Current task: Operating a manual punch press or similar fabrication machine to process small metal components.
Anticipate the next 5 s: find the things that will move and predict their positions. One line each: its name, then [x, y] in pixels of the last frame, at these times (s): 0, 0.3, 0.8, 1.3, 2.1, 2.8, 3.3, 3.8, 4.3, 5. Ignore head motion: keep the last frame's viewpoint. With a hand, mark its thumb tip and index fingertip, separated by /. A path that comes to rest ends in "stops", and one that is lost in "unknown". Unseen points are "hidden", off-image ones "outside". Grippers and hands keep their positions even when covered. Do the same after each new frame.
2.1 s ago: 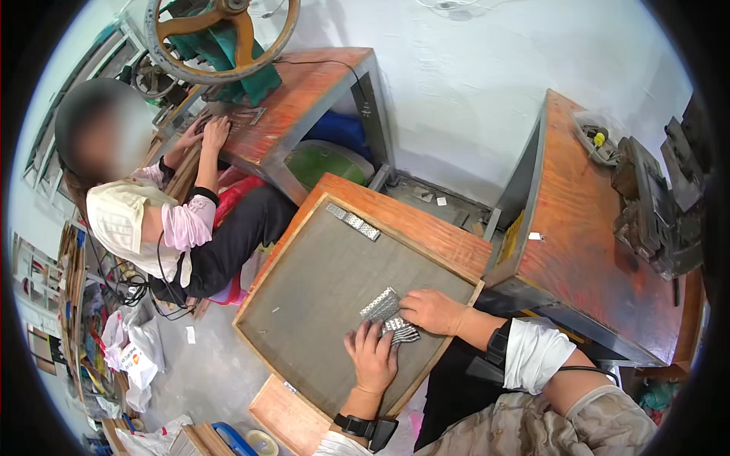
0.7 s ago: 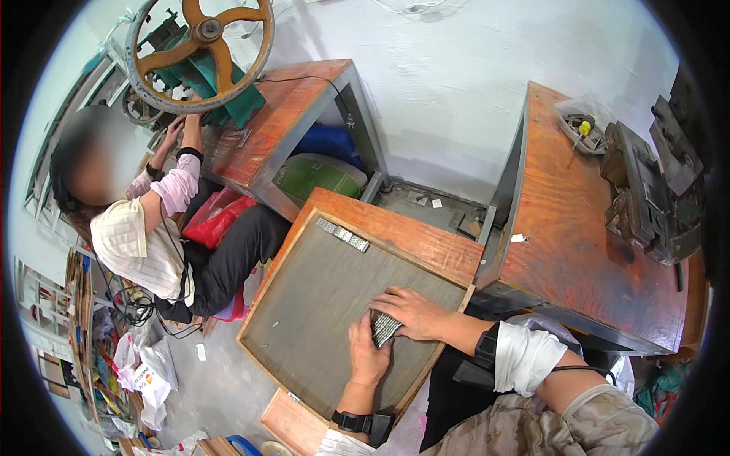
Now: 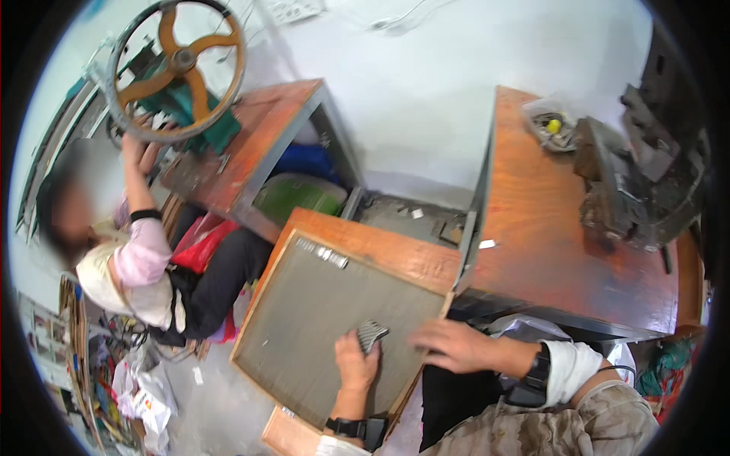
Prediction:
stack of metal strips: [371, 334] [379, 310] hidden hidden [602, 184] [603, 184] [597, 183] [596, 183] [602, 185] [605, 185]
left hand: [377, 345]/[355, 328] [384, 316]/[375, 303] [599, 176]/[578, 165] [611, 185]/[602, 164] [586, 175]/[586, 155] [584, 171]/[588, 156] [575, 170]/[579, 157] [578, 175]/[584, 162] [582, 177]/[587, 160] [589, 177]/[591, 156]
right hand: [426, 358]/[410, 339] [524, 389]/[516, 374] [593, 369]/[594, 348] [603, 358]/[606, 337] [609, 195]/[624, 171] [618, 202]/[622, 175] [622, 198]/[626, 172] [615, 195]/[614, 165] [617, 200]/[623, 178] [611, 197]/[622, 170]

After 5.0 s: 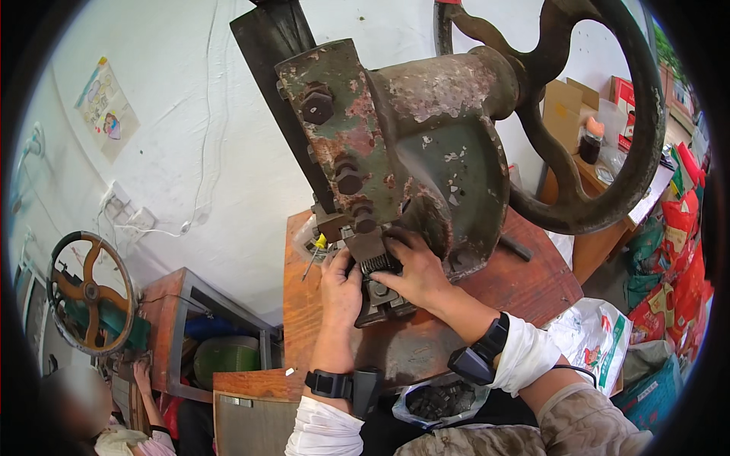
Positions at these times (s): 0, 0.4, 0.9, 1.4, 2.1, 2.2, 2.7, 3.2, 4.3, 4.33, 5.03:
stack of metal strips: [374, 264] [375, 265] [374, 265] [371, 265] [333, 278] [312, 313] [389, 353] [385, 352] [354, 346] [353, 346] [328, 301]
left hand: [359, 267]/[355, 246] [355, 266]/[351, 245] [357, 267]/[355, 245] [400, 270]/[356, 252] [336, 285]/[324, 279] [311, 329]/[305, 315] [380, 367]/[376, 341] [378, 367]/[372, 339] [361, 358]/[332, 343] [362, 359]/[333, 344] [329, 313]/[316, 304]
right hand: [376, 277]/[384, 240] [379, 279]/[387, 237] [383, 270]/[387, 234] [432, 294]/[427, 274] [443, 308]/[442, 292] [443, 310]/[442, 295] [410, 371]/[390, 329] [398, 370]/[384, 333] [414, 357]/[402, 344] [413, 357]/[402, 345] [409, 363]/[400, 354]

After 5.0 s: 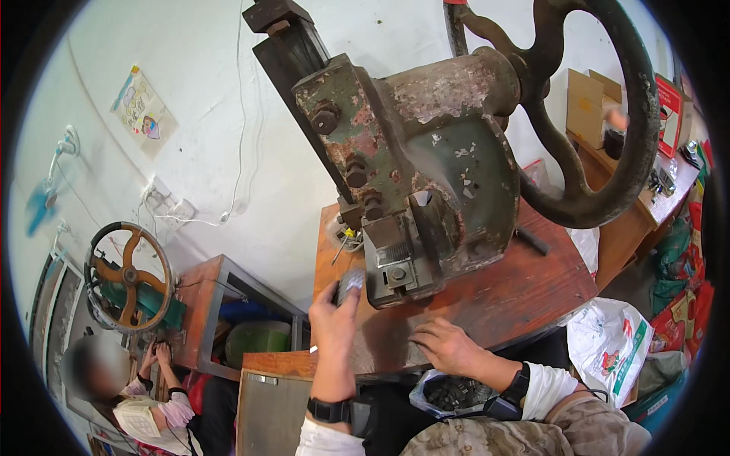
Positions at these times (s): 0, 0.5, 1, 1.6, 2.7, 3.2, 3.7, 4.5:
stack of metal strips: [351, 284] [385, 342] [403, 333] [398, 329] [362, 336] [382, 248] [386, 256] [399, 255]
left hand: [351, 294]/[341, 287] [384, 350]/[372, 328] [400, 348]/[388, 316] [400, 345]/[386, 318] [368, 343]/[352, 327] [390, 243]/[372, 239] [373, 246]/[378, 237] [379, 255]/[378, 230]
right hand: [423, 347]/[415, 338] [425, 352]/[417, 336] [410, 352]/[399, 310] [408, 353]/[409, 304] [418, 347]/[418, 318] [417, 349]/[413, 331] [417, 345]/[415, 327] [404, 281]/[412, 236]

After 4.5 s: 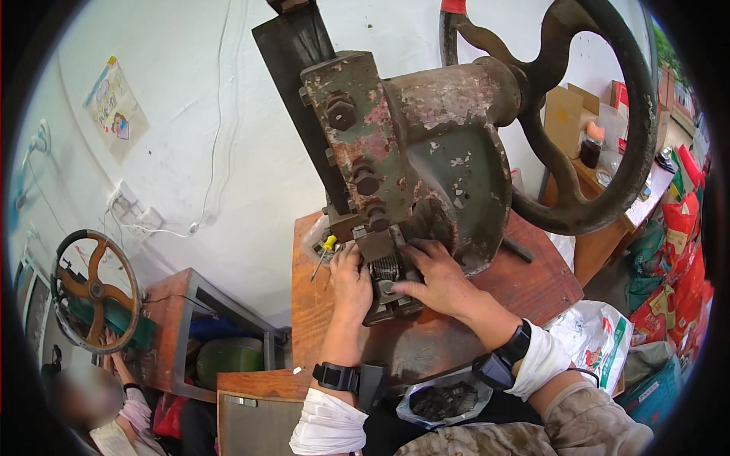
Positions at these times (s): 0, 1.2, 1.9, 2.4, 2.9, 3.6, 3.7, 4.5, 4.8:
left hand: [362, 268]/[360, 243] [367, 269]/[364, 245] [367, 265]/[361, 246] [370, 267]/[370, 250] [367, 261]/[368, 247] [377, 264]/[376, 247] [379, 263]/[378, 246] [373, 260]/[376, 247] [371, 259]/[375, 250]
right hand: [394, 295]/[400, 249] [391, 275]/[397, 233] [592, 146]/[597, 124] [396, 268]/[406, 250] [386, 272]/[404, 239] outside outside [445, 321]/[426, 278] [394, 310]/[385, 257]

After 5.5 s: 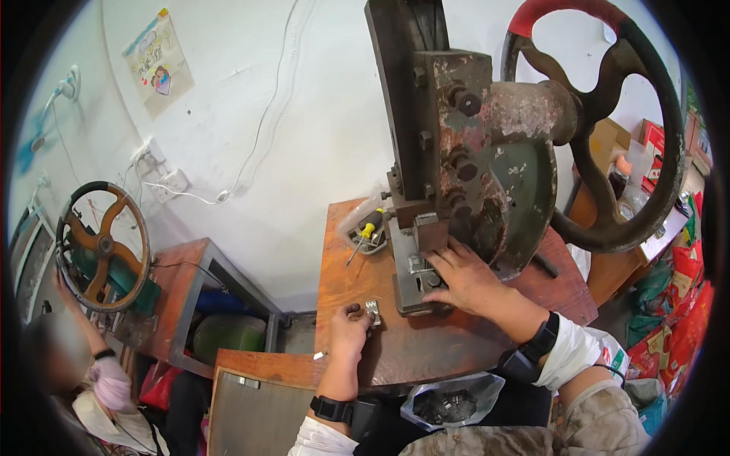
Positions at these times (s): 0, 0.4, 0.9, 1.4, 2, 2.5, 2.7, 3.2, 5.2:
black and red press handwheel: [595, 107] [595, 107] [595, 107] [595, 107] [595, 107] [595, 107] [595, 107] [577, 114] [584, 102]
left hand: [366, 310]/[362, 307] [376, 319]/[364, 313] [385, 255]/[382, 251] [407, 263]/[405, 244] [406, 260]/[402, 244] [405, 262]/[408, 246] [408, 261]/[411, 247] [413, 262]/[413, 245] [407, 266]/[408, 248]
right hand: [425, 299]/[426, 254] [424, 299]/[425, 254] [424, 298]/[426, 253] [438, 303]/[446, 248] [445, 308]/[452, 257] [435, 269]/[446, 247] [427, 267]/[447, 237] [616, 7]/[621, 28] [638, 202]/[645, 187]

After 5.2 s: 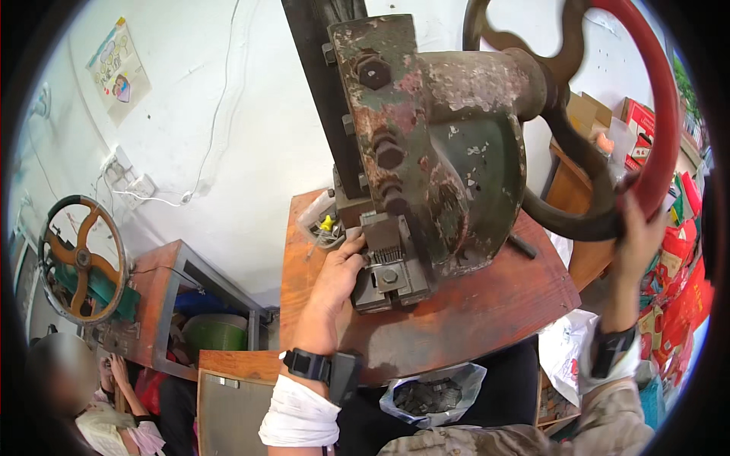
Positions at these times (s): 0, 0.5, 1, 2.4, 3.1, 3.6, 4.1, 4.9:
stack of metal strips: [387, 255] [380, 247] [372, 255] [367, 337] [372, 335] [337, 353] [357, 398] [229, 400]
left hand: [372, 254]/[373, 235] [403, 247]/[378, 225] [379, 249]/[360, 245] [377, 350]/[342, 319] [382, 352]/[351, 321] [322, 334]/[338, 332] [334, 375]/[370, 382] [234, 398]/[230, 396]

